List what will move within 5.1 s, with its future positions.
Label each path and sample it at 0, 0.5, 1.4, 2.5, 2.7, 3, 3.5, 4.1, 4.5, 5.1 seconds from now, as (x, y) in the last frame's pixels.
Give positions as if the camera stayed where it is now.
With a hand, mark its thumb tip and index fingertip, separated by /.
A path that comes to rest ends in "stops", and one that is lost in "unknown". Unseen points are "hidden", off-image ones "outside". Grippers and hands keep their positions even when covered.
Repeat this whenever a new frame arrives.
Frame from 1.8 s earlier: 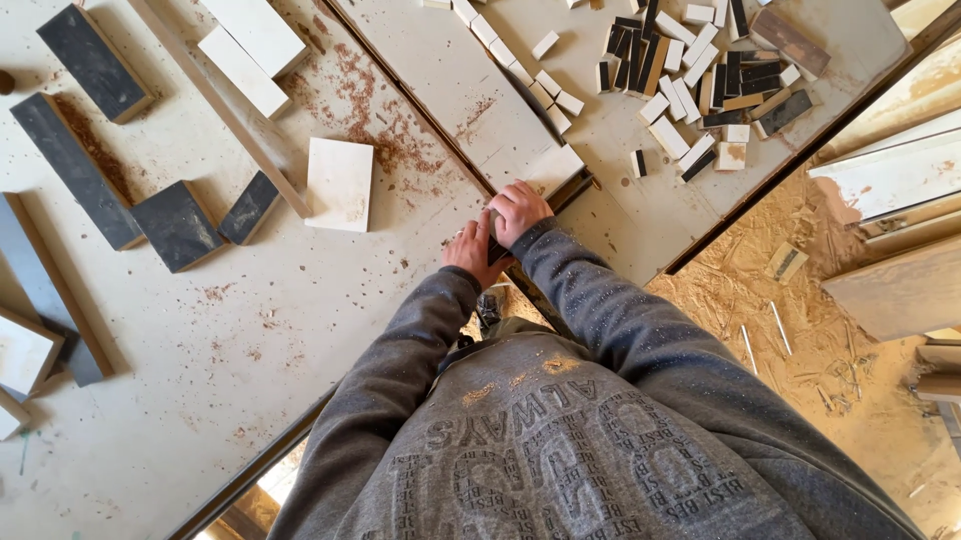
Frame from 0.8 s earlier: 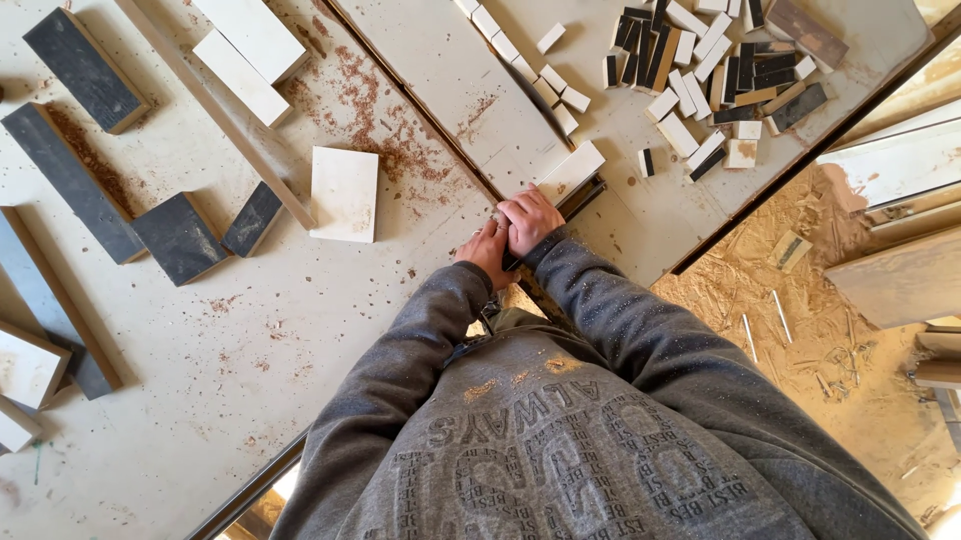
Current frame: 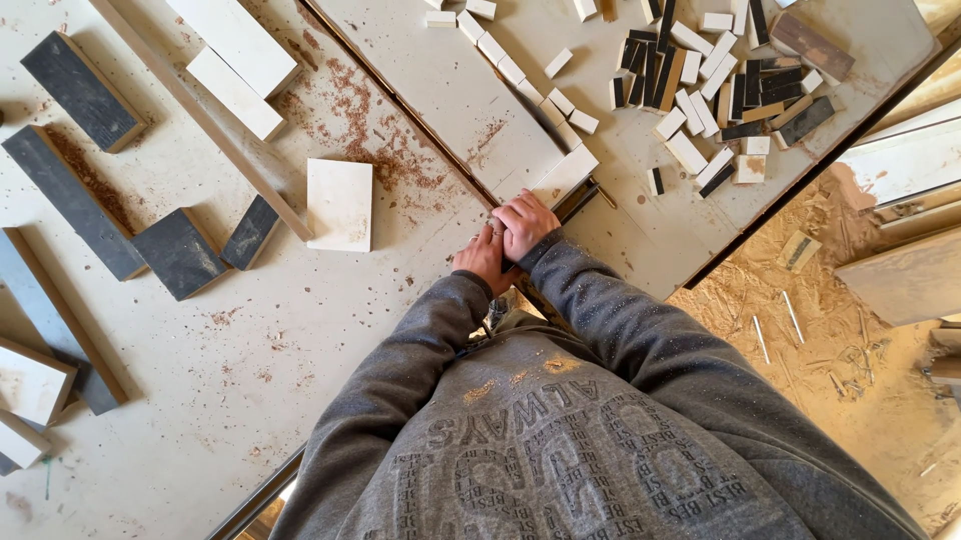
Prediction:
short white board: (556, 183) (549, 184) (523, 172) (490, 174) (452, 204) (375, 282) (320, 350) (289, 383) (327, 379) (327, 379)
long thin wooden strip: (203, 117) (203, 117) (203, 117) (203, 117) (203, 117) (203, 117) (203, 117) (221, 136) (214, 184) (545, 265)
sliding saw table with fence: (198, 278) (197, 278) (215, 297) (215, 297) (215, 297) (215, 297) (208, 299) (232, 299) stops
left hand: (525, 271)/(492, 216) (518, 268)/(489, 210) (504, 212)/(480, 197) (481, 228)/(470, 216) (450, 248)/(440, 241) (365, 330)/(361, 323) (324, 399)/(319, 402) (276, 438)/(261, 430) (272, 399)/(265, 382) (540, 331)/(554, 306)
right hand: (504, 217)/(496, 212) (504, 214)/(496, 211) (527, 263)/(514, 250) unknown

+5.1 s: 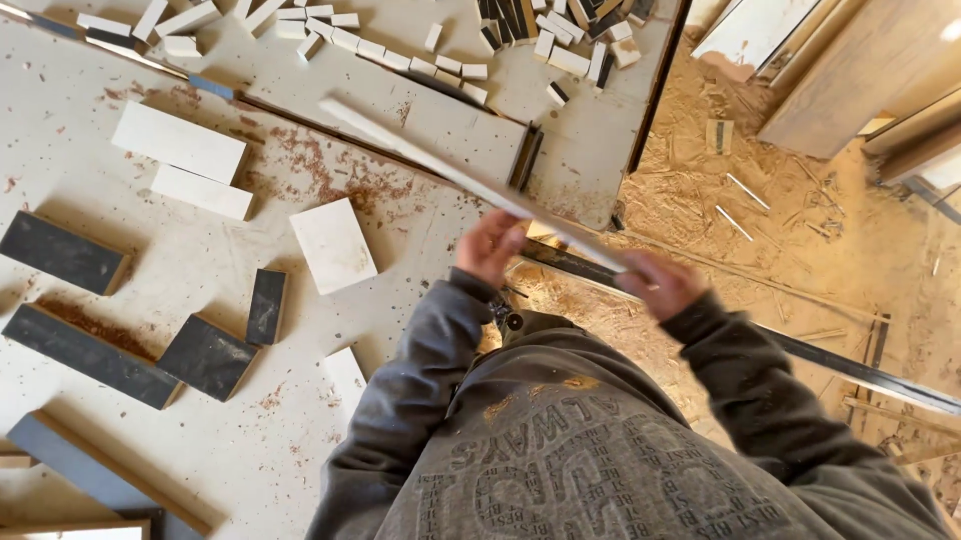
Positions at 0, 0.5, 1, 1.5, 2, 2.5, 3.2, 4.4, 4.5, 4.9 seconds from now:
long thin wooden strip: (483, 189) (656, 130) (583, 102) (552, 45) (505, 17) outside (578, 7) outside (415, 35) (224, 283)
sliding saw table with fence: (233, 390) (232, 409) (237, 402) (244, 391) (250, 371) stops
left hand: (503, 229)/(505, 211) (441, 317)/(426, 306) (448, 333)/(432, 325) (445, 329)/(431, 321) (447, 327)/(433, 318) (447, 323)/(433, 315) (444, 322)/(432, 314) (436, 314)/(421, 308) (435, 310)/(420, 304) (379, 326)/(358, 321)
right hand: (625, 276)/(621, 254) (760, 179)/(769, 165) (686, 130)/(689, 117) (671, 82)/(674, 68) (608, 50)/(627, 42) (664, 18)/(677, 5) (692, 24)/(704, 2) (618, 59)/(626, 52) (559, 124)/(555, 113) (398, 344)/(375, 327)

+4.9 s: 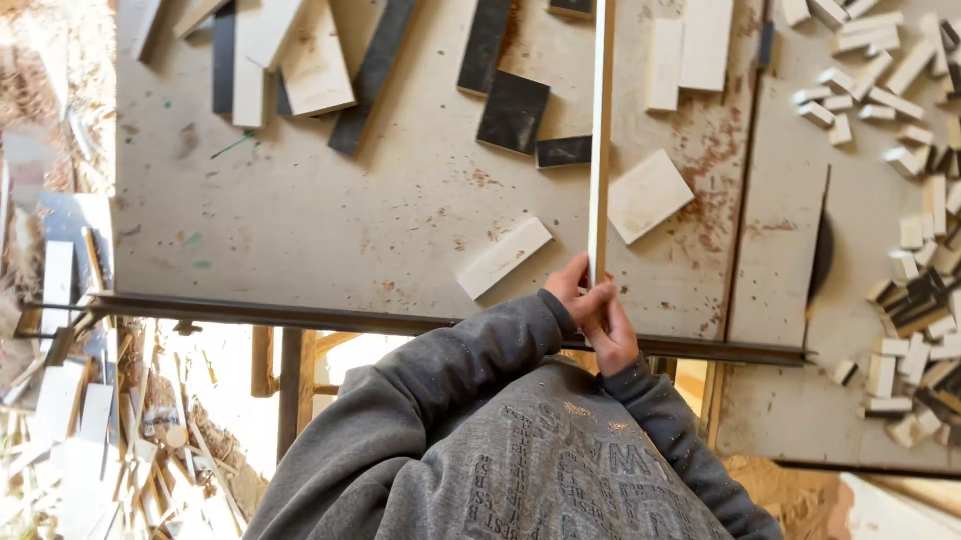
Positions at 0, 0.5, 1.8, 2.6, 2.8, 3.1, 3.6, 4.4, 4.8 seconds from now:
long thin wooden strip: (601, 127) (522, 47) outside stops
long dark board: (375, 67) (375, 67) (444, 196) (570, 188) (624, 283) (709, 335) (774, 342) (756, 354) (758, 352)
wide white rectangular panel: (647, 197) (647, 197) (642, 191) (666, 125) stops
sliding saw table with fence: (495, 153) (495, 153) (495, 153) (495, 153) (501, 154) (521, 151) (527, 127) (496, 137) (494, 134)
left hand: (605, 288)/(599, 263) (489, 126)/(470, 99) (423, 241)/(419, 208) (530, 226)/(537, 192) (601, 299)/(622, 267) (686, 348)/(712, 323) (745, 341)/(779, 334) (664, 347)/(675, 327) (673, 359)/(681, 327)
right hand: (595, 312)/(599, 283) (548, 322)/(547, 304) (614, 230)/(638, 217) (609, 286)/(606, 275) (668, 350)/(666, 343) (715, 378)/(715, 374) (729, 388)/(733, 383) (733, 352)/(738, 338) (737, 353)/(735, 338)

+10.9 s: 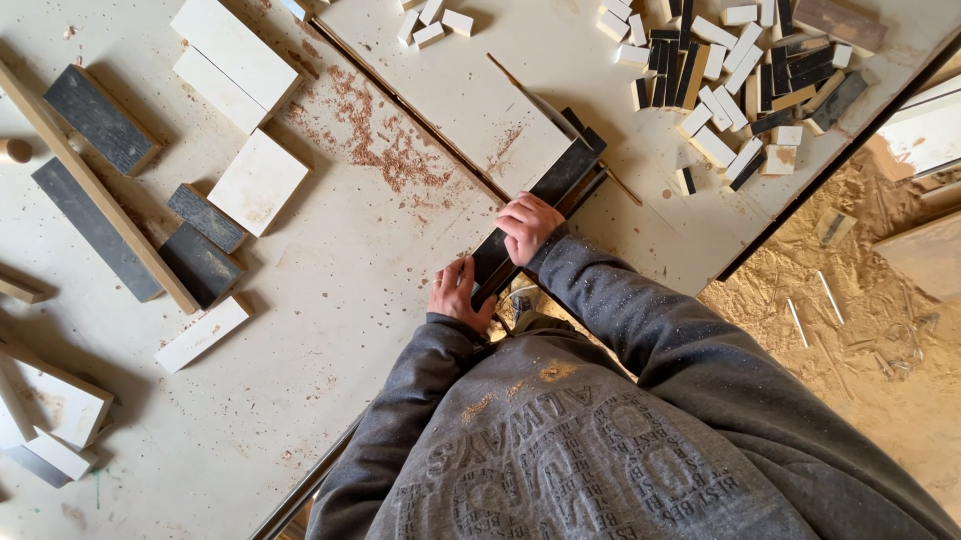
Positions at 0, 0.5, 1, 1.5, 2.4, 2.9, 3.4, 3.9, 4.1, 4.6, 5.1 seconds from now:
long dark board: (524, 212) (520, 207) (520, 212) (525, 236) (527, 226) (527, 224) (526, 223) (521, 223) (520, 222) (516, 224) (512, 220)
sliding saw table with fence: (218, 293) (224, 296) (229, 296) (221, 307) (212, 306) (212, 305) (211, 309) (209, 311) (209, 311) (212, 312) (220, 310)
left hand: (490, 300)/(468, 257) (486, 291)/(462, 251) (484, 295)/(464, 252) (486, 317)/(469, 273) (479, 319)/(475, 274) (479, 318)/(475, 274) (479, 318)/(475, 274) (477, 319)/(473, 276) (476, 318)/(472, 275) (476, 317)/(472, 274) (474, 304)/(469, 263)
right hand: (512, 227)/(502, 223) (506, 215)/(499, 218) (506, 220)/(498, 220) (514, 247)/(502, 243) (512, 243)/(498, 235) (512, 242)/(499, 236) (510, 242)/(498, 235) (509, 241)/(496, 234) (508, 241)/(495, 234) (507, 238)/(497, 235) (503, 227)/(494, 225)

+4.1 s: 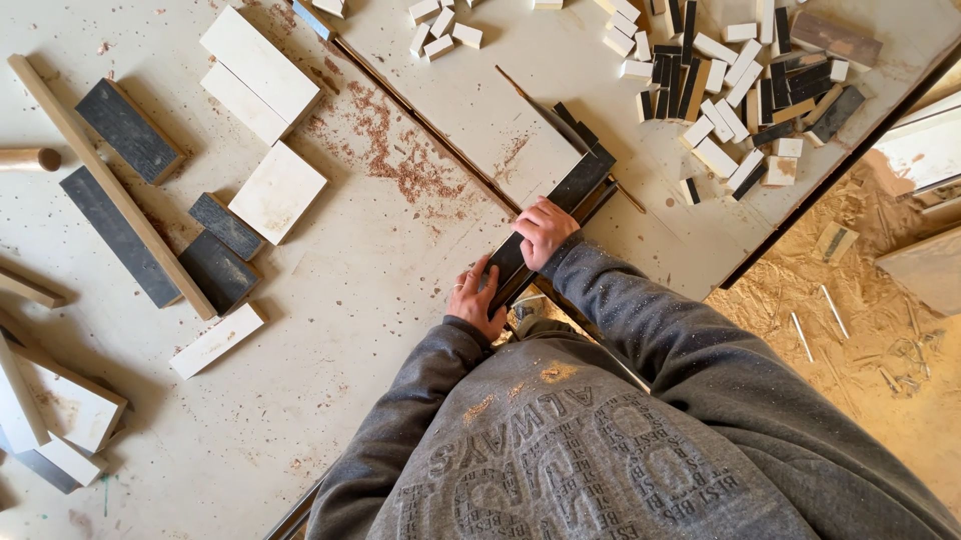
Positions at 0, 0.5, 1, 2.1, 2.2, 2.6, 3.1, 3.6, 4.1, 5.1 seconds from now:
long dark board: (542, 214) (538, 217) (533, 213) (546, 233) (546, 232) (544, 229) (543, 229) (541, 228) (538, 228) (528, 228)
sliding saw table with fence: (237, 299) (240, 300) (247, 299) (236, 315) stops
left hand: (497, 311)/(493, 268) (497, 310)/(493, 267) (494, 298)/(490, 257) (494, 325)/(503, 286) (492, 326)/(504, 285) (488, 325)/(504, 283) (489, 324)/(503, 284) (488, 325)/(502, 283) (489, 325)/(500, 284) (486, 318)/(495, 276)

